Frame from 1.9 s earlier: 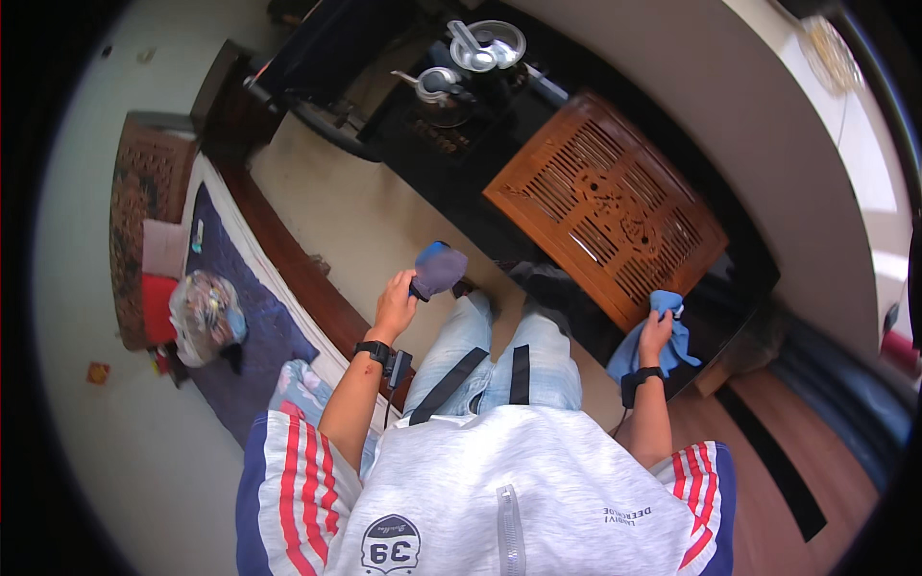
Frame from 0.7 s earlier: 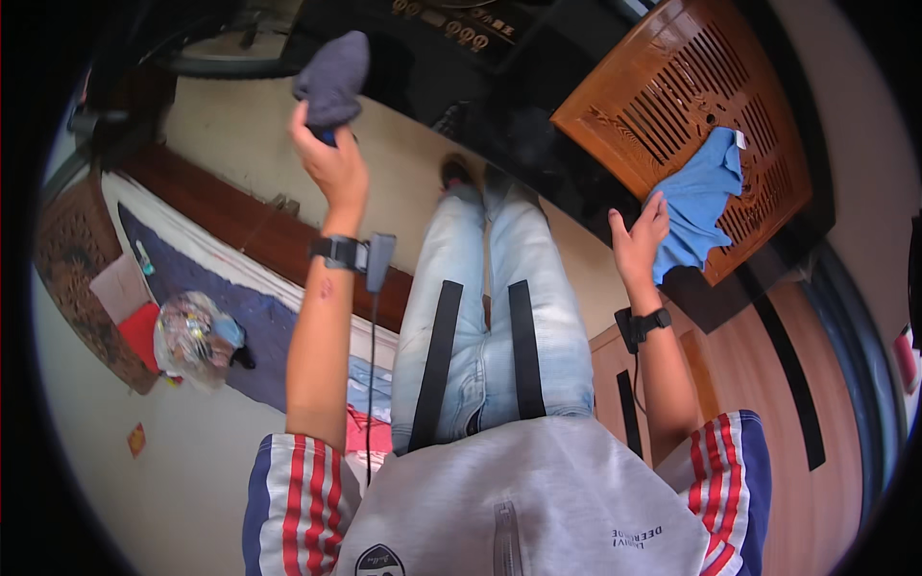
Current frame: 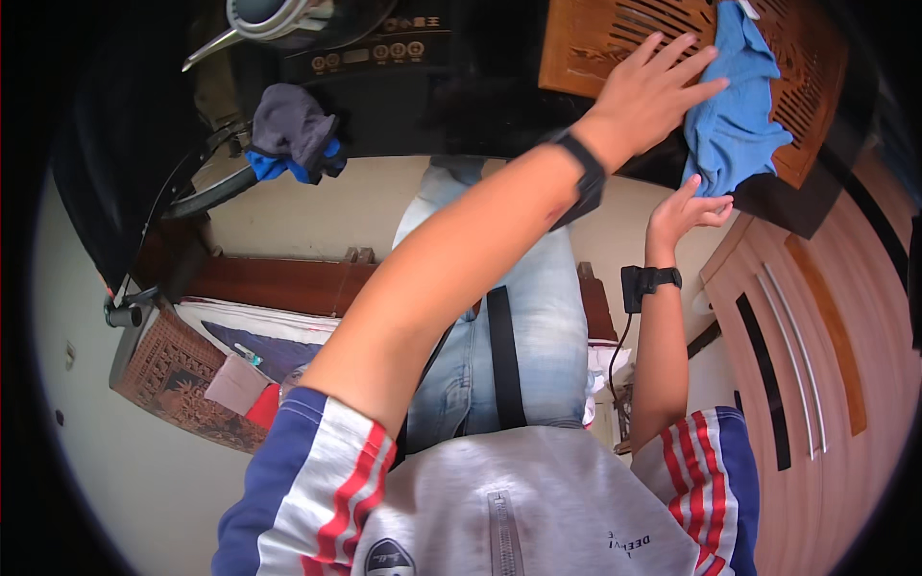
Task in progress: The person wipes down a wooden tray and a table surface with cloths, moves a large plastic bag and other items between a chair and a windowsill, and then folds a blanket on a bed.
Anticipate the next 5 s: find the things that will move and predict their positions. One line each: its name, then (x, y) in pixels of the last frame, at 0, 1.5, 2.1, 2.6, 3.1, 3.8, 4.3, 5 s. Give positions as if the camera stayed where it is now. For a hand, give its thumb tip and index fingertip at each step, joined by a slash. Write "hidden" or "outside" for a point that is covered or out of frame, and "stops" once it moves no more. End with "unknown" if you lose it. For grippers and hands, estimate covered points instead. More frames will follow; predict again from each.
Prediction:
light blue cloth: (733, 112) (527, 115) outside outside outside outside (795, 26) (795, 93)
left hand: (678, 103)/(721, 82) (511, 107)/(502, 51) outside outside unknown
right hand: (697, 174)/(730, 199) (525, 144)/(521, 94) outside outside unknown

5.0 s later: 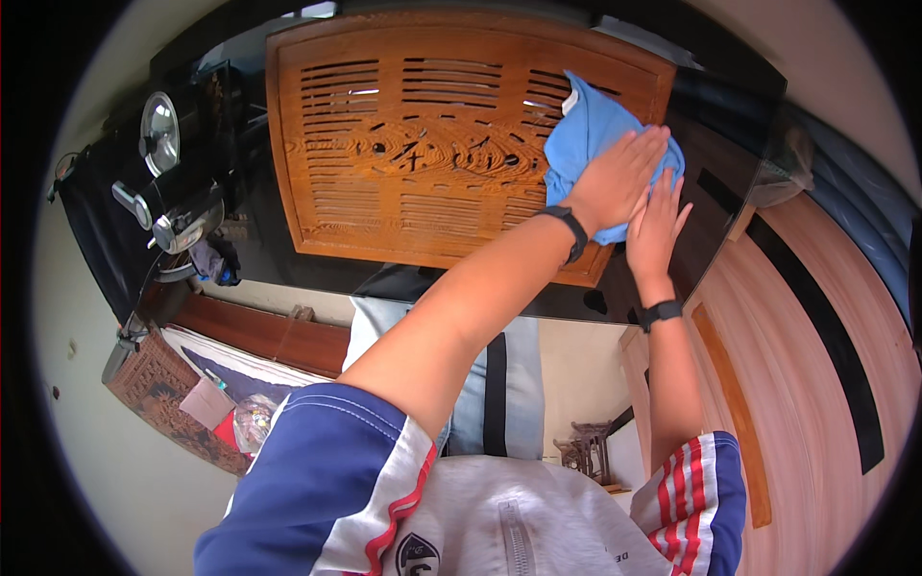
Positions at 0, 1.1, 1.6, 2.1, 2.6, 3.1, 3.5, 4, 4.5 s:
light blue cloth: (605, 158) (313, 270) (255, 280) (309, 276) (498, 293) (590, 303) (599, 296) (676, 242) (749, 176)
left hand: (651, 186)/(663, 144) (416, 265)/(407, 228) (330, 264)/(298, 244) (364, 275)/(337, 248) (520, 313)/(512, 275) (588, 309)/(599, 277) (602, 298)/(621, 268) (654, 238)/(663, 193) (698, 111)/(717, 74)
right hand: (643, 197)/(660, 170) (408, 263)/(428, 221) (307, 278)/(296, 244) (341, 290)/(315, 264) (519, 311)/(510, 286) (593, 306)/(614, 277) (603, 298)/(629, 269) (653, 227)/(672, 197) (700, 102)/(720, 77)

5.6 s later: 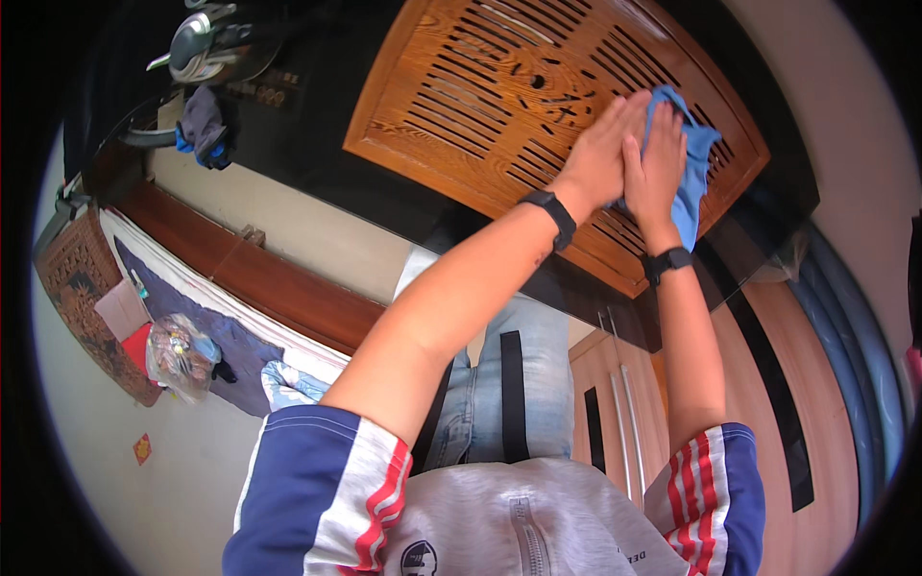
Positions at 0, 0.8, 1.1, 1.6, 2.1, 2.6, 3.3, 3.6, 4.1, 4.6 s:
light blue cloth: (677, 158) (416, 279) (396, 325) (627, 234) (513, 353) stops
gray and blue cloth: (203, 127) (203, 127) (203, 127) (203, 127) (203, 127) (237, 164) (172, 291) (146, 230) (212, 111) hidden
left hand: (641, 152)/(649, 109) (382, 283)/(390, 240) (390, 307)/(376, 274) (312, 345)/(305, 327) (225, 171)/(209, 165) (245, 183)/(238, 154) (186, 298)/(171, 283) (159, 253)/(121, 229) (202, 271)/(208, 277) (195, 342)/(195, 342)
right hand: (622, 136)/(659, 104) (485, 256)/(470, 229) (508, 267)/(495, 249) (681, 281)/(686, 279) (378, 239)/(384, 216) (386, 294)/(403, 269) (174, 246)/(144, 237) (173, 208)/(170, 180) (231, 95)/(226, 74) (184, 141)/(194, 128)

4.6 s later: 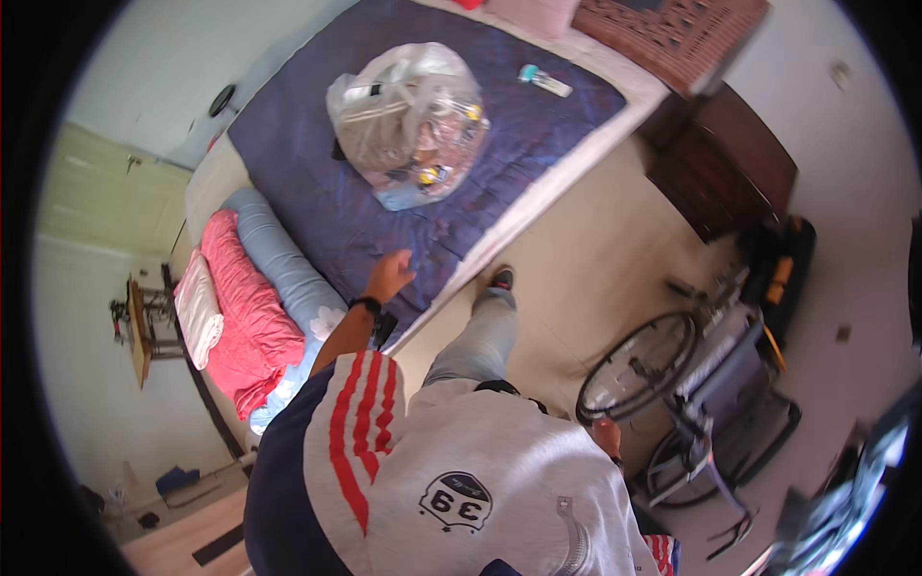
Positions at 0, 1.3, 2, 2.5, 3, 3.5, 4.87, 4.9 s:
large filled plastic bag: (411, 125) (578, 145) (826, 382) (752, 423) (747, 420) (725, 421) stops
blue curtain: (843, 504) (843, 504) (843, 504) (843, 504) (843, 504) (876, 441) (895, 413) (890, 425)
left hand: (413, 272)/(410, 259) (584, 108)/(579, 111) (838, 352)/(833, 354) (736, 405)/(730, 406) (741, 404)/(738, 398) (878, 418)/(883, 394) (897, 356)/(893, 360) (898, 359)/(893, 365)
right hand: (594, 422)/(594, 426) (627, 242)/(649, 227) (790, 375)/(801, 419) (721, 407)/(710, 447) (733, 417)/(742, 444) (716, 426)/(720, 451) unknown

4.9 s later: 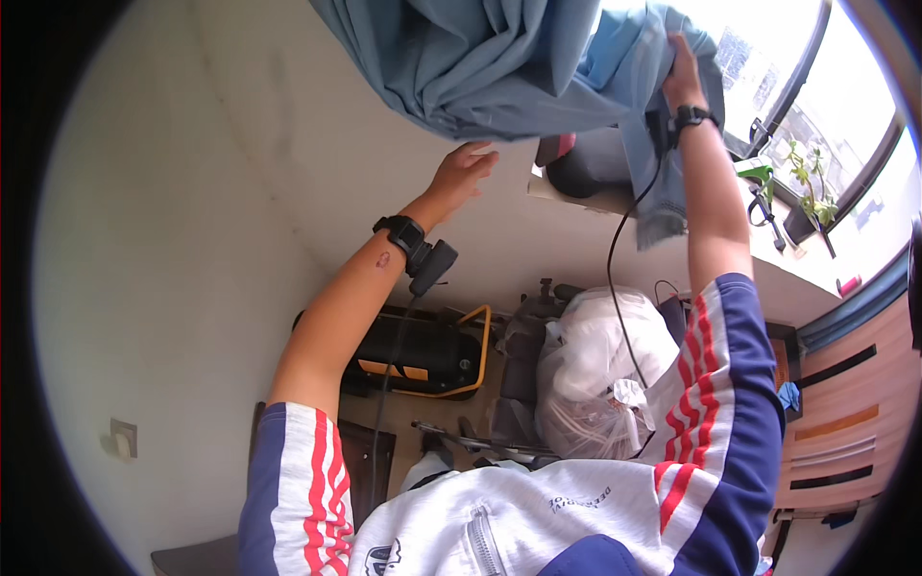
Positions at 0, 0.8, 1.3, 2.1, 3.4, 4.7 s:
blue curtain: (519, 72) (508, 165) (335, 191) (397, 161) (389, 101) (389, 101)
blue quilted mat with cream backing: hidden hidden hidden hidden (674, 135) (708, 152)
left hand: (502, 159)/(488, 146) (541, 330)/(522, 280) (320, 287)/(303, 281) (330, 367)/(323, 365) (437, 355)/(430, 353) (598, 227)/(594, 200)
right hand: (672, 31)/(658, 30) (451, 220)/(465, 139) (347, 224)/(351, 221) (377, 244)/(362, 213) (515, 278)/(513, 271) (718, 159)/(725, 163)

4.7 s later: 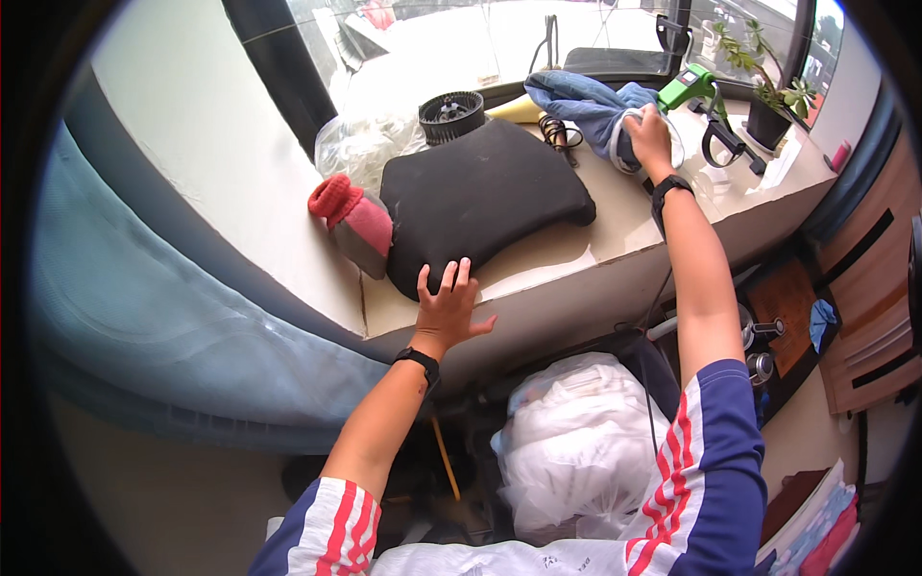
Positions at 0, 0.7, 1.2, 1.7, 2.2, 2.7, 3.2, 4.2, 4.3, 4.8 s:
blue quilted mat: (598, 109) (820, 274) hidden (670, 512) (582, 431) (529, 559) (361, 499) (426, 468) (491, 435) (659, 394)
blue quilted mat with cream backing: (605, 118) (763, 213) (809, 380) (721, 492) outside (386, 573) (280, 497) (269, 519) (279, 521) (286, 523)
left hand: (489, 317)/(465, 288) (491, 306)/(469, 266) (701, 539)/(750, 476) (526, 511)/(539, 532) (477, 535)/(497, 532) (347, 515)/(339, 504) (225, 498)/(210, 482) (202, 488)/(210, 485) (203, 487)/(213, 486) (220, 490)/(221, 486)

